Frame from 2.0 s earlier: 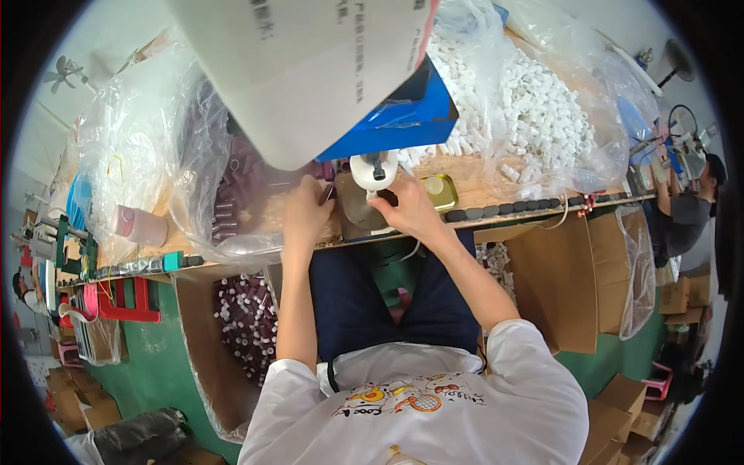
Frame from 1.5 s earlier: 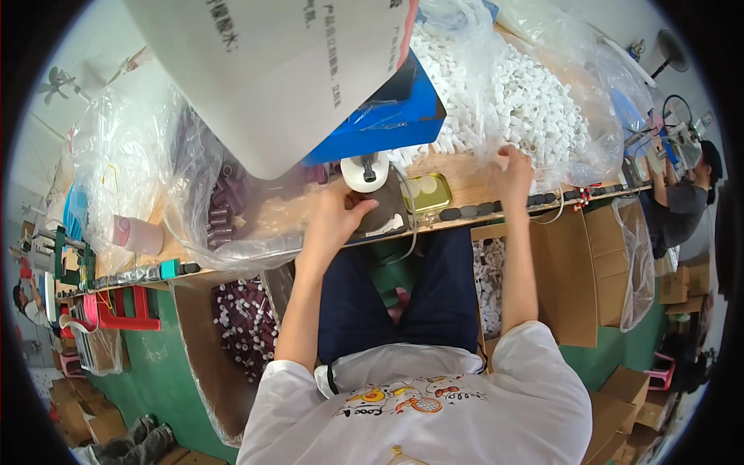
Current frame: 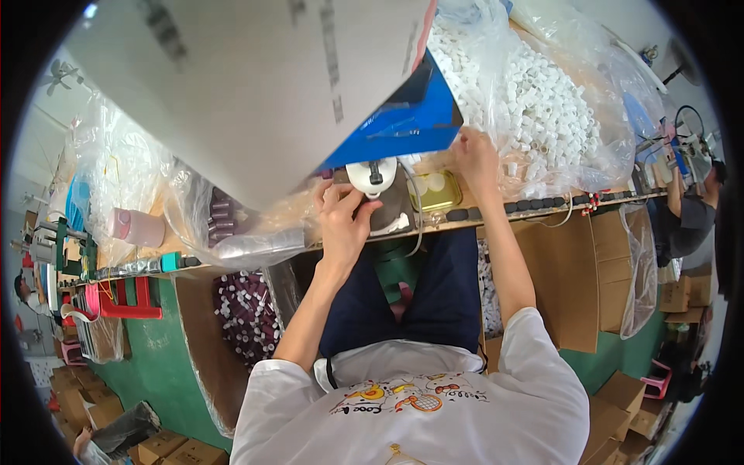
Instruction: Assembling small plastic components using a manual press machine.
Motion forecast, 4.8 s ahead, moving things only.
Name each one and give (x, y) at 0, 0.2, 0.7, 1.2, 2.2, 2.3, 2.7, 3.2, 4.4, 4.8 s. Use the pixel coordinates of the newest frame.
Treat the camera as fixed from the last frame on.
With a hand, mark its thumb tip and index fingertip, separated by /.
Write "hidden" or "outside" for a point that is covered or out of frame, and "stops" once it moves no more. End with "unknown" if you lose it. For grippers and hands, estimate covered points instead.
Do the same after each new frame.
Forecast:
white plastic insert: hidden (456, 140) (479, 155) (373, 198) (371, 200) (371, 200) (371, 200) hidden hidden hidden
white plastic cap: hidden hidden hidden hidden (434, 179) (435, 183) (410, 174) hidden hidden hidden
left hand: (379, 203)/(369, 194) (378, 201)/(368, 194) (371, 216)/(342, 174) (277, 268)/(264, 246) (354, 201)/(348, 186) (354, 198)/(350, 183) (369, 208)/(361, 188) (373, 205)/(369, 193) (262, 246)/(251, 228) (296, 198)/(289, 181)
right hand: (459, 144)/(461, 129) (454, 146)/(454, 131) (471, 155)/(471, 146) (382, 195)/(381, 186) (450, 176)/(447, 170) (444, 178)/(442, 172) (421, 176)/(422, 162) (380, 201)/(370, 189) (389, 188)/(383, 178) (384, 194)/(379, 174)

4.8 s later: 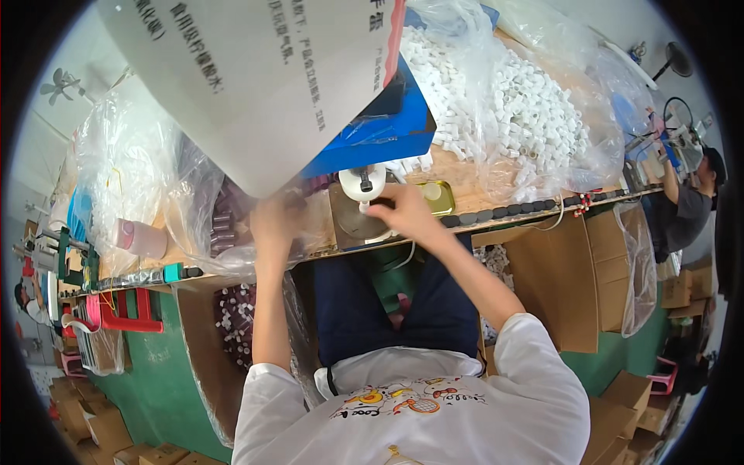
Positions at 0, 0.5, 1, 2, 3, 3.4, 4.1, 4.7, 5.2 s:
purple plastic tube: hidden (340, 200) (354, 214) (357, 215) (369, 205) (369, 205) (369, 205) (359, 212) (331, 216)
left hand: (296, 208)/(289, 192) (362, 198)/(352, 179) (373, 216)/(364, 197) (373, 208)/(360, 206) (419, 243)/(419, 226) (462, 191)/(468, 176) (552, 401)/(573, 387) (374, 211)/(364, 201) (335, 225)/(324, 214)
right hand: (380, 203)/(374, 184) (489, 165)/(492, 153) (502, 184)/(504, 173) (378, 200)/(371, 194) (538, 110)/(551, 107) (505, 122)/(511, 115) (471, 118)/(470, 111) (421, 165)/(425, 154) (443, 157)/(439, 147)

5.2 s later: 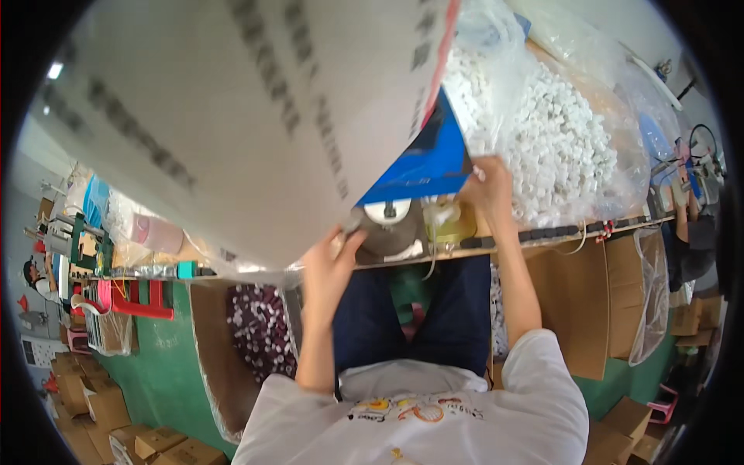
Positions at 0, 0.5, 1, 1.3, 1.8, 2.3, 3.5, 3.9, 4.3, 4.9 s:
white plastic insert: (477, 171) (381, 221) (384, 224) (384, 224) hidden hidden hidden hidden hidden hidden
purple plastic tube: hidden hidden hidden (355, 227) (367, 230) (371, 234) (386, 229) (371, 229) hidden hidden
white plastic insert: hidden hidden (446, 227) (444, 229) (446, 210) (446, 210) (446, 210) (441, 208) (393, 221) (381, 222)
left hand: (351, 239)/(341, 226) (311, 224)/(303, 211) (356, 212)/(345, 194) (381, 222)/(371, 206) (387, 227)/(379, 212) (392, 229)/(381, 213) (384, 242)/(357, 193) (386, 229)/(376, 217) (259, 292)/(240, 279) (329, 214)/(323, 195)
right hand: (467, 173)/(464, 163) (380, 222)/(383, 208) (456, 216)/(468, 206) (444, 231)/(454, 223) (490, 197)/(495, 192) (496, 205)/(497, 198) (454, 206)/(458, 189) (440, 207)/(448, 198) (396, 214)/(400, 204) (443, 208)/(444, 202)

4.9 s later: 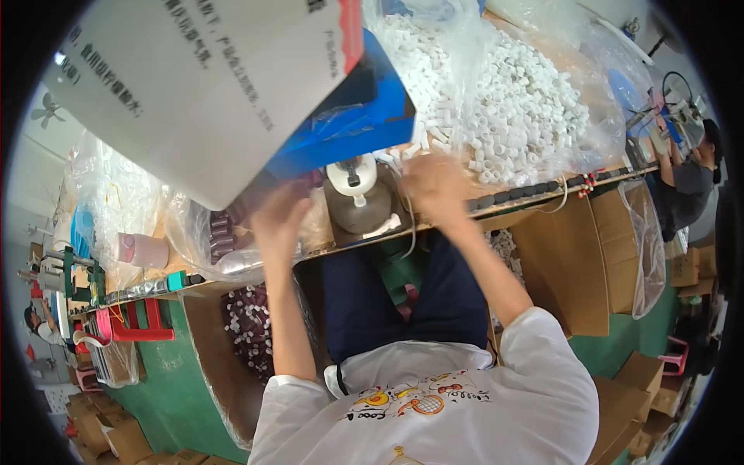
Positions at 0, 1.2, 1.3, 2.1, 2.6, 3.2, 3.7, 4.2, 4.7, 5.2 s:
white plastic insert: hidden hidden hidden (439, 143) (356, 197) (359, 199) (362, 201) hidden hidden hidden
purple plastic tube: hidden hidden hidden hidden hidden hidden (324, 193) (357, 202) (352, 209) hidden
left hand: (307, 200)/(298, 182) (367, 203)/(355, 197) (368, 203)/(356, 197) (366, 212)/(356, 198) (287, 181)/(273, 178) (366, 202)/(355, 187) (346, 188)/(332, 181) (368, 201)/(360, 183) (371, 204)/(361, 189) (374, 213)/(340, 178)
right hand: (419, 179)/(419, 172) (371, 201)/(360, 193) (378, 196)/(368, 187) (433, 148)/(432, 138) (357, 198)/(356, 190) (493, 165)/(498, 166) (425, 176)/(424, 170) (413, 185)/(415, 167) (368, 201)/(361, 191) (435, 159)/(423, 152)

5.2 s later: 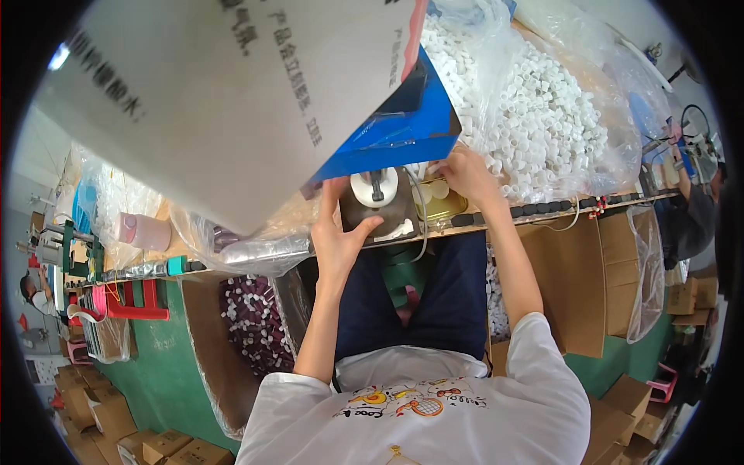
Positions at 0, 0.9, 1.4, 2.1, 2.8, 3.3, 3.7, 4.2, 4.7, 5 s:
left hand: (383, 219)/(351, 179) (281, 211)/(287, 190) (367, 206)/(362, 192) (381, 209)/(369, 197) (379, 223)/(347, 182) (368, 209)/(361, 192) (244, 287)/(224, 269) (318, 173)/(316, 164) (312, 193)/(308, 179) (366, 203)/(360, 186)
right hand: (448, 168)/(437, 159) (372, 208)/(373, 195) (480, 166)/(481, 165) (387, 206)/(379, 201) (436, 170)/(431, 158) (391, 187)/(389, 174) (372, 209)/(366, 200) (363, 205)/(363, 200) (362, 209)/(362, 201) (493, 184)/(493, 176)

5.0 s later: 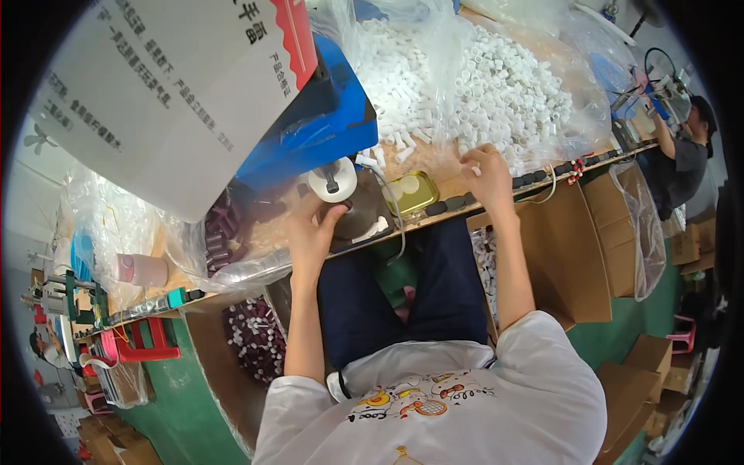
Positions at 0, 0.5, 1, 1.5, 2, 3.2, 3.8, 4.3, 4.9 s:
white plastic insert: hidden hidden hidden hidden hidden (394, 146) (334, 210) (345, 207) (345, 207)
white plastic cap: hidden hidden hidden hidden hidden hidden hidden (462, 152) (409, 180)
left hand: (339, 207)/(331, 193) (355, 211)/(339, 202) (354, 210)/(337, 200) (349, 210)/(341, 203) (353, 216)/(340, 201) (417, 387)/(432, 368) (234, 178)/(228, 171) (278, 181)/(262, 174) (340, 238)/(327, 215)
right hand: (460, 167)/(458, 159) (469, 175)/(465, 168) (416, 177)/(413, 174) (352, 199)/(337, 193) (401, 156)/(405, 152) (398, 146)/(390, 139) (336, 215)/(328, 201) (468, 160)/(466, 151) (417, 182)/(415, 176)

